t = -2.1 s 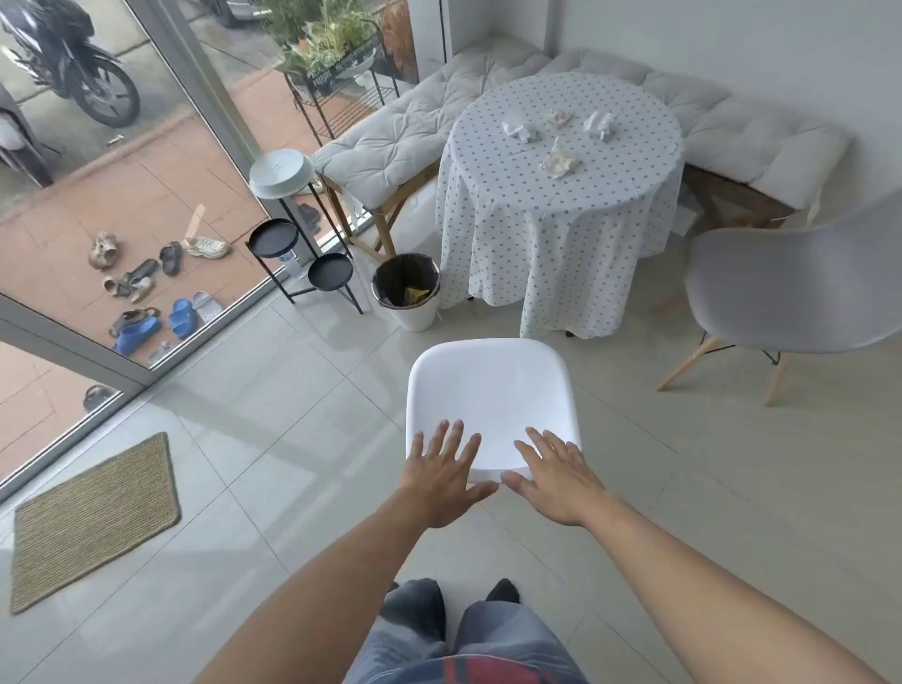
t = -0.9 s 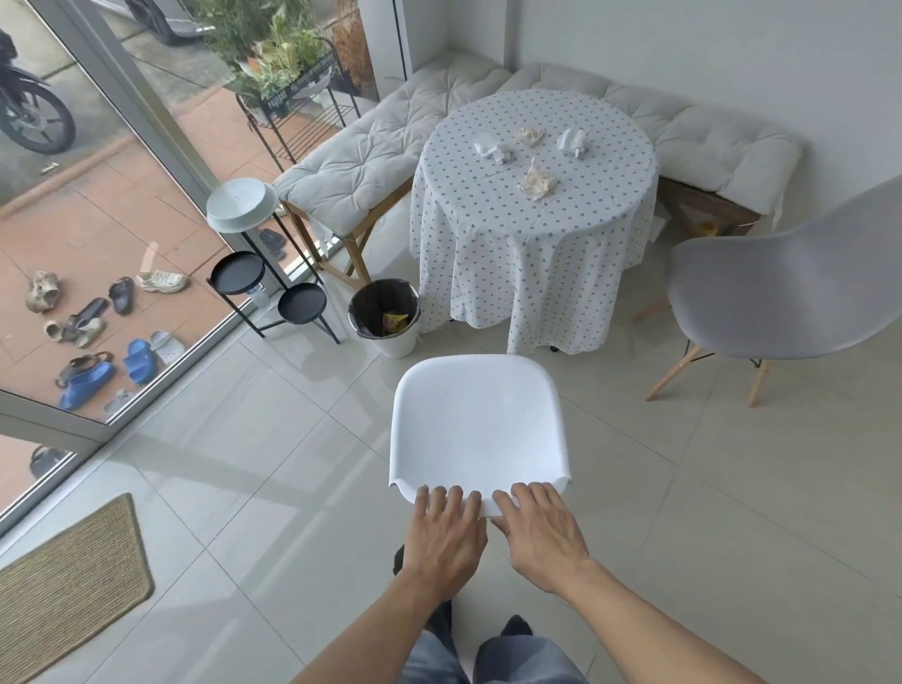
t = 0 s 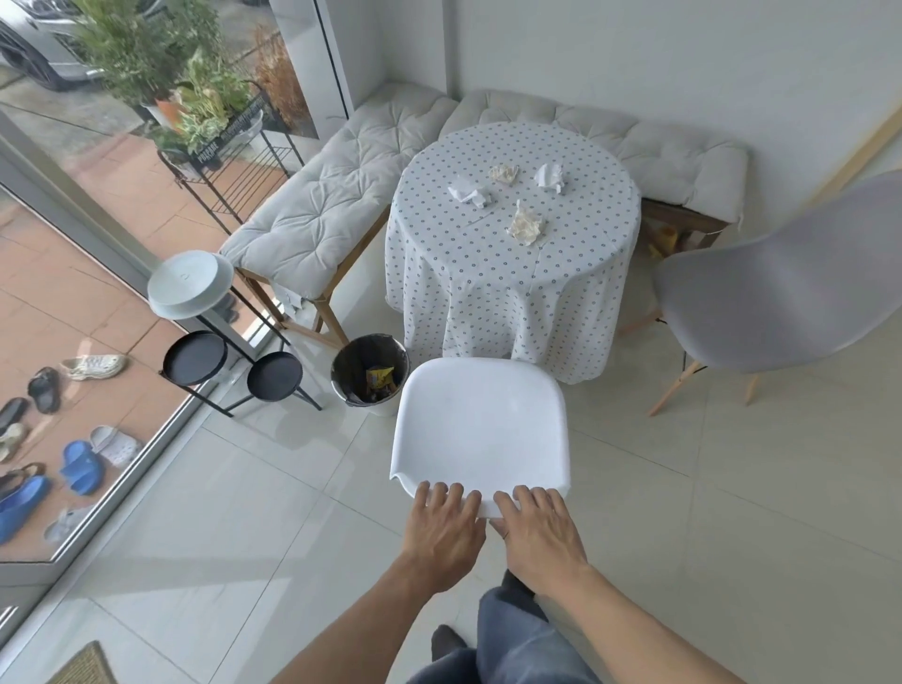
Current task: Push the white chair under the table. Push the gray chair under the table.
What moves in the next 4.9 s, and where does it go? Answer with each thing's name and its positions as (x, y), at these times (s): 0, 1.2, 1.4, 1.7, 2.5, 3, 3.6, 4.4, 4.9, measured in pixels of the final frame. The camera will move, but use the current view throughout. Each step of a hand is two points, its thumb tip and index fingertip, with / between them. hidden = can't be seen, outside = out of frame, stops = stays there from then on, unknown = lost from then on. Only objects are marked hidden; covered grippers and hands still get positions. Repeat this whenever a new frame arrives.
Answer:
white chair: (481, 430) (463, 341) (463, 343) (463, 335) (532, 333) stops
left hand: (476, 518)/(464, 510) (441, 383)/(437, 378) (437, 381)/(434, 377) (432, 361)/(432, 357) (459, 339)/(464, 317) (621, 402)/(612, 352) (829, 421)/(809, 371) outside outside
right hand: (499, 518)/(504, 506) (452, 386)/(466, 388) (449, 387)/(462, 390) (444, 367)/(456, 369) (488, 347)/(516, 337) (662, 414)/(694, 399) outside outside outside

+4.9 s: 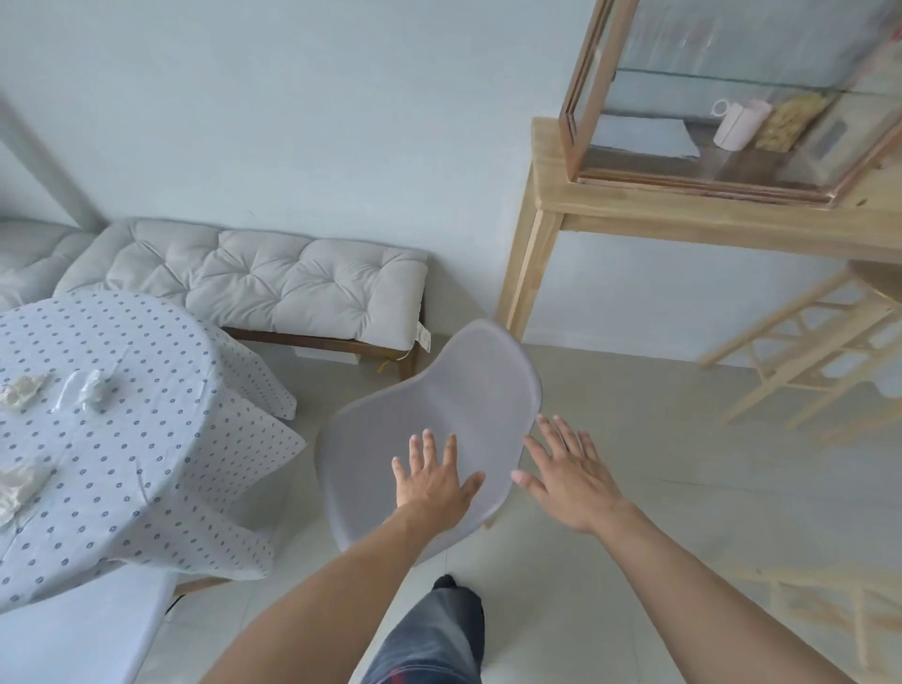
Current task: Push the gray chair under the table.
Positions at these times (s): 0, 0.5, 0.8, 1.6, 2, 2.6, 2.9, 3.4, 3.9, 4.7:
gray chair: (423, 430) (423, 430) (423, 430) (423, 430) (429, 435) (417, 435) (393, 438) (350, 436) (300, 423) (292, 434)
left hand: (478, 472)/(447, 436) (447, 393)/(411, 377) (439, 392)/(397, 394) (511, 393)/(479, 412) (530, 355)/(505, 385) (513, 353)/(505, 382) (491, 367)/(479, 394) (439, 388)/(424, 413) (370, 377)/(360, 400) (289, 389)/(268, 414)
right hand: (519, 470)/(530, 434) (479, 371)/(476, 349) (466, 362)/(449, 347) (503, 358)/(480, 359) (519, 351)/(505, 358) (512, 348)/(489, 357) (489, 358)/(472, 365) (438, 376)/(424, 378) (369, 364)/(363, 366) (301, 368)/(289, 368)

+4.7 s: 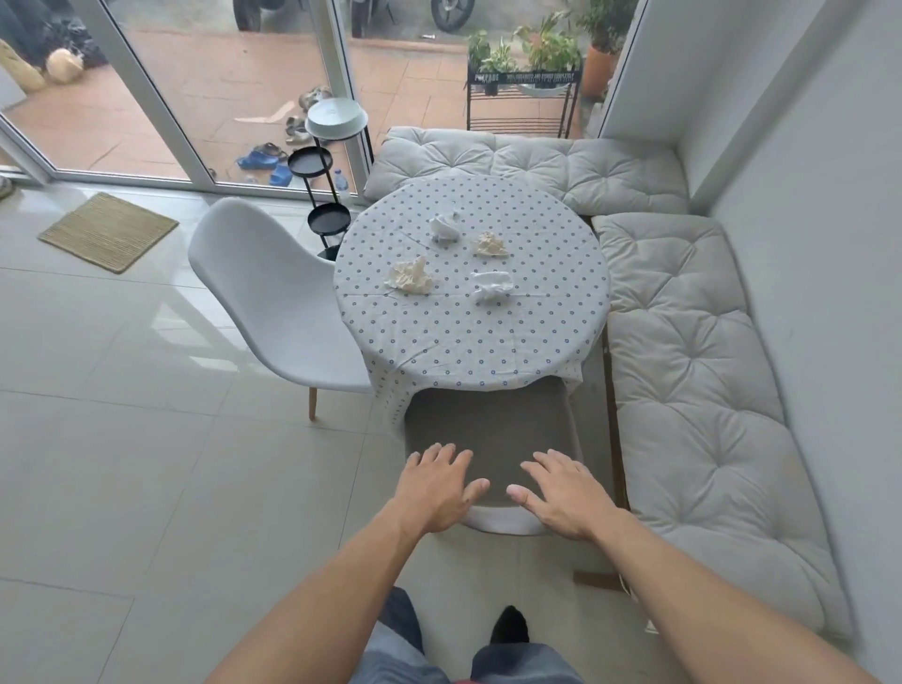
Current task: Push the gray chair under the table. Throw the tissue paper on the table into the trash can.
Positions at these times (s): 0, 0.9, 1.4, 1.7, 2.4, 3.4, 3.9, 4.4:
large beige crumpled tissue: (410, 276) (410, 276) (410, 276) (421, 278) (416, 264) (422, 246) (332, 205) (308, 238)
small beige crumpled tissue: (489, 245) (489, 245) (489, 245) (489, 245) (486, 241) (454, 237) (373, 201) (349, 229)
white crumpled tissue: (492, 288) (492, 288) (492, 288) hidden hidden (448, 237) (367, 198) (345, 228)
white crumpled tissue: (444, 227) (444, 227) (444, 227) (444, 227) (444, 227) (426, 226) (333, 188) (307, 222)
left hand: (483, 476)/(464, 453) (319, 330)/(316, 307) (369, 269)/(368, 253) (413, 263)/(420, 244) (405, 235)/(411, 243) (411, 217)/(418, 222) (317, 177)/(327, 181) (293, 215)/(299, 219)
right hand: (513, 485)/(526, 461) (401, 318)/(428, 308) (445, 269)/(466, 265) (464, 281)/(476, 267) (477, 239)/(476, 230) (449, 232)/(447, 225) (366, 190)/(363, 185) (343, 222)/(342, 221)

